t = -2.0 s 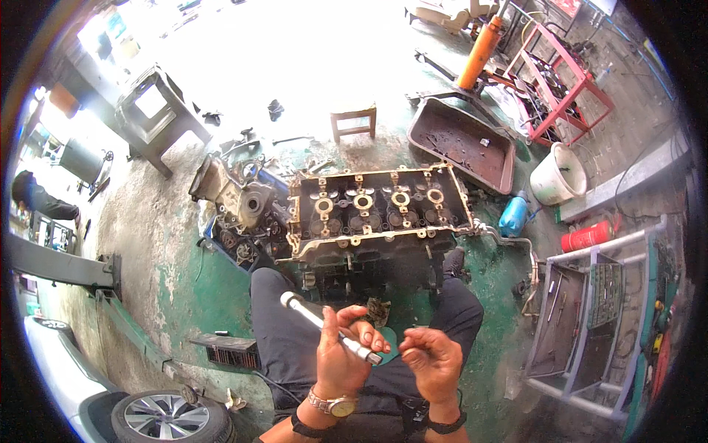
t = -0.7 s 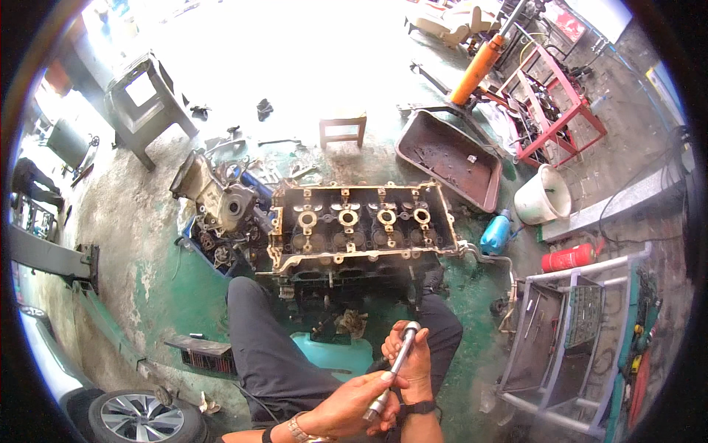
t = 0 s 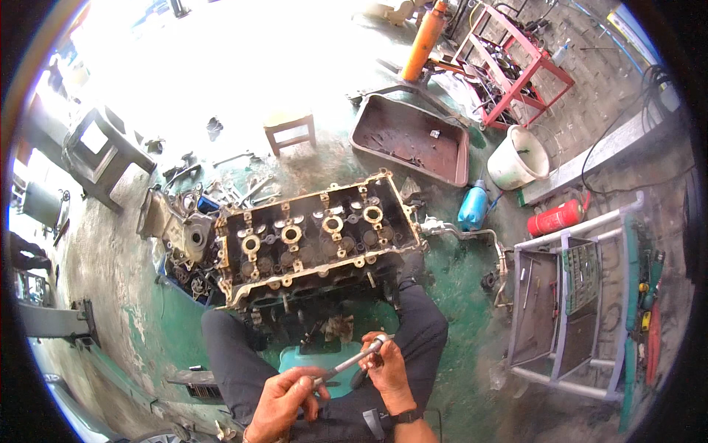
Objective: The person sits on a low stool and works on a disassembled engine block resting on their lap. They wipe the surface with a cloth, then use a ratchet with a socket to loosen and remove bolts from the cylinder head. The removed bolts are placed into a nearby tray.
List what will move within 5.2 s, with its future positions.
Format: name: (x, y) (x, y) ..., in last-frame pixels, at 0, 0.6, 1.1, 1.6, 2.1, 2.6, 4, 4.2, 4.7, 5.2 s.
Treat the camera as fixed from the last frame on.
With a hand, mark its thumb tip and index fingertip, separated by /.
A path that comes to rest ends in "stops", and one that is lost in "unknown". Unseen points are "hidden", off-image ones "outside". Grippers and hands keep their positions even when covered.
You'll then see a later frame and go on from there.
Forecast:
ratchet wrench with extension and socket: (358, 357) (363, 341) (358, 344) (354, 336) (356, 330) (397, 321) (436, 342) (441, 344) (449, 342) (450, 342)
left hand: (306, 377)/(321, 375) (347, 351)/(348, 344) (346, 361)/(357, 337) (338, 332)/(334, 327) (313, 313)/(318, 322) (304, 303)/(310, 302) (353, 337)/(357, 324) (357, 342)/(362, 334) (386, 350)/(385, 328) (377, 332)/(385, 320)
right hand: (392, 344)/(365, 338) (382, 334)/(365, 338) (379, 335)/(368, 339) (375, 338)/(368, 340) (377, 331)/(368, 339) (424, 321)/(413, 321) (473, 357)/(466, 347) (483, 355)/(472, 346) (492, 346)/(471, 346) (491, 352)/(472, 350)

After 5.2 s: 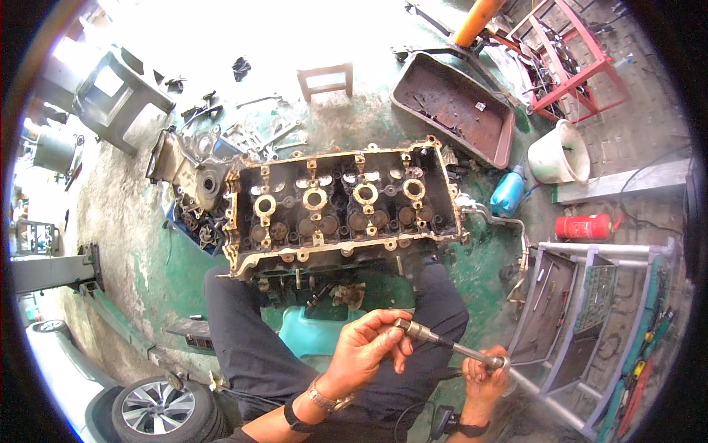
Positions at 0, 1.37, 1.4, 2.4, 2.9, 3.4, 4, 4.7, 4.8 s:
ratchet wrench with extension and socket: (470, 353) (506, 280) (506, 280) (511, 319) (504, 332) (500, 334) (504, 314) (510, 268) (509, 264)
left hand: (397, 331)/(408, 317) (444, 231)/(458, 229) (443, 231)/(457, 230) (439, 286)/(442, 274) (427, 304)/(433, 294) (420, 311)/(428, 305) (436, 279)/(442, 261) (474, 245)/(441, 225) (470, 239)/(439, 225)
right hand: (506, 371)/(486, 361) (508, 311)/(524, 289) (508, 313)/(524, 291) (530, 347)/(540, 327) (523, 357)/(532, 335) (528, 360)/(526, 334) (533, 344)/(524, 319) (519, 293)/(527, 275) (517, 286)/(526, 271)

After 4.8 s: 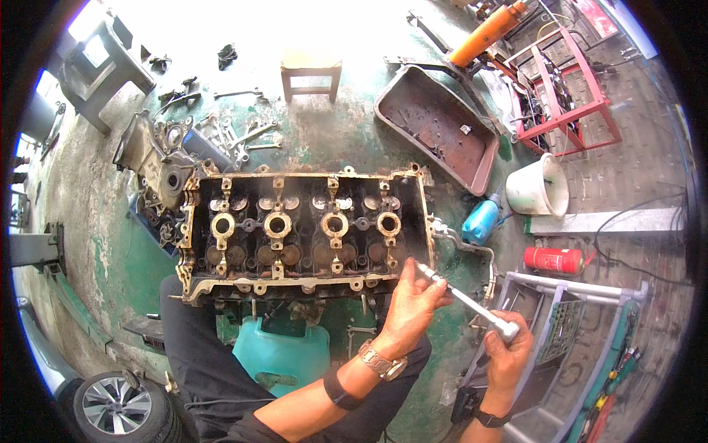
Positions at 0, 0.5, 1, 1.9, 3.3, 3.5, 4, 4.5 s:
ratchet wrench with extension and socket: (480, 310) (480, 299) (474, 303) (477, 274) (477, 251) (474, 253) (482, 242) (484, 235)
left hand: (443, 281)/(410, 258) (438, 277)/(408, 260) (441, 290)/(413, 261) (413, 312)/(414, 295) (354, 313)/(360, 311) (353, 312)/(359, 312) (342, 312)/(348, 311) (334, 310)/(340, 312)
right hand: (487, 336)/(497, 319) (484, 319)/(494, 304) (468, 329)/(488, 306) (478, 289)/(489, 280) (474, 260)/(494, 232) (474, 259)/(484, 239) (492, 233)/(480, 201) (503, 233)/(509, 178)

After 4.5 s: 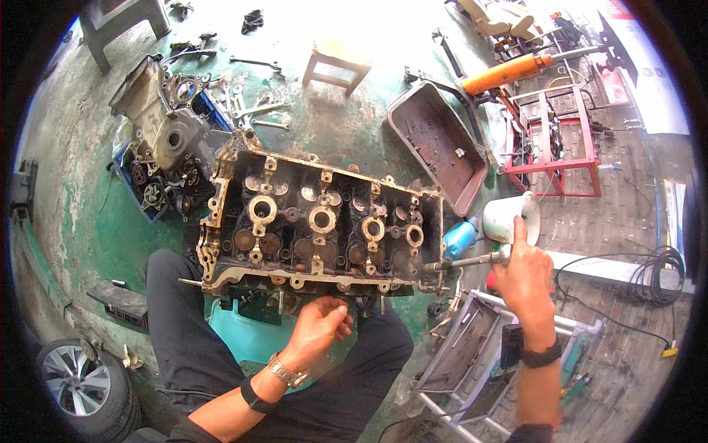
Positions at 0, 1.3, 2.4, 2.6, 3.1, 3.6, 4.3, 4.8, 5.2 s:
ratchet wrench with extension and socket: (489, 259) (503, 251) (479, 260) (485, 260) (490, 261) (491, 254) (494, 247) (553, 270) (506, 329)
left hand: (345, 307)/(347, 309) (352, 314)/(354, 310) (393, 281)/(393, 274) (394, 278)/(393, 270) (420, 272)/(421, 265) (413, 273)/(413, 271) (417, 269)/(416, 268) (422, 257)/(421, 254) (405, 264)/(404, 260)
right hand: (504, 260)/(519, 219) (488, 261)/(498, 230) (499, 280)/(501, 264) (501, 282)/(503, 266) (505, 282)/(506, 265) (506, 280)/(511, 261) (518, 278)/(521, 254) (537, 294)/(553, 273) (489, 336)/(503, 325)

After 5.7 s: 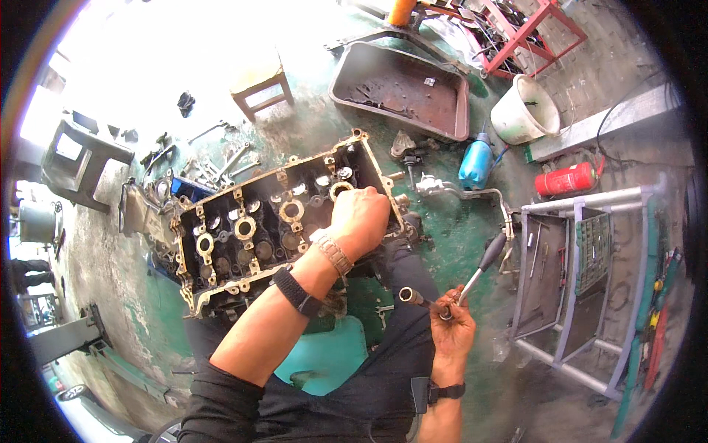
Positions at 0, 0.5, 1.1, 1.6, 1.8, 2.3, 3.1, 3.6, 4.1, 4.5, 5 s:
ratchet wrench with extension and socket: (467, 288) (483, 302) (481, 308) (482, 310) (481, 309) (479, 309) (477, 309) (476, 310) (425, 330) (383, 361) (419, 354)
long dark cylinder head bolt: hidden hidden hidden hidden hidden (360, 187) (350, 211) (318, 245) (306, 312) (298, 358) (328, 354)
left hand: (373, 220)/(370, 219) (380, 217)/(370, 213) (385, 198)/(380, 193) (394, 195)/(385, 192) (398, 189)/(386, 185) (355, 171)/(347, 172) (297, 193)/(300, 196) (256, 246)/(270, 257) (247, 313)/(262, 317) (236, 349)/(249, 349) (260, 350)/(278, 347)
right hand: (454, 306)/(461, 286) (468, 319)/(480, 298) (466, 324)/(478, 303) (467, 325)/(478, 304) (466, 325)/(478, 302) (462, 324)/(474, 304) (462, 324)/(472, 302) (462, 331)/(473, 305) (430, 334)/(416, 331) (405, 356)/(373, 353) (428, 357)/(407, 345)

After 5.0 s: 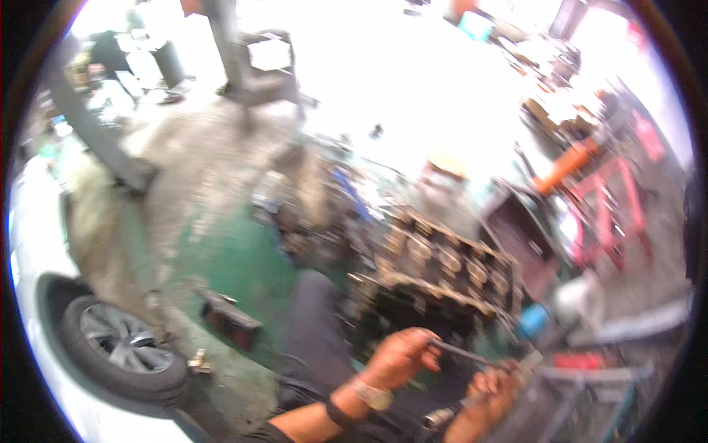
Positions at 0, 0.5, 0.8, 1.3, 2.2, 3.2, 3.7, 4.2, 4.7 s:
ratchet wrench with extension and socket: (514, 374) hidden hidden hidden (495, 395) (517, 410) stops
long dark cylinder head bolt: (469, 356) hidden hidden hidden (474, 374) (490, 392) stops
left hand: (422, 334)/(435, 339) (431, 325)/(441, 332) (431, 328)/(441, 335) (431, 330)/(440, 337) (427, 347)/(437, 358) (437, 376)/(457, 366) (435, 378)/(455, 369) (434, 374)/(451, 371) (434, 370)/(449, 369)
right hand: (517, 379)/(512, 366) (506, 371)/(507, 368) (504, 379)/(506, 379) (512, 375)/(508, 378) (508, 398)/(508, 380) (521, 413)/(524, 397) (522, 418)/(524, 402) (523, 416)/(526, 398) (524, 418)/(528, 397)

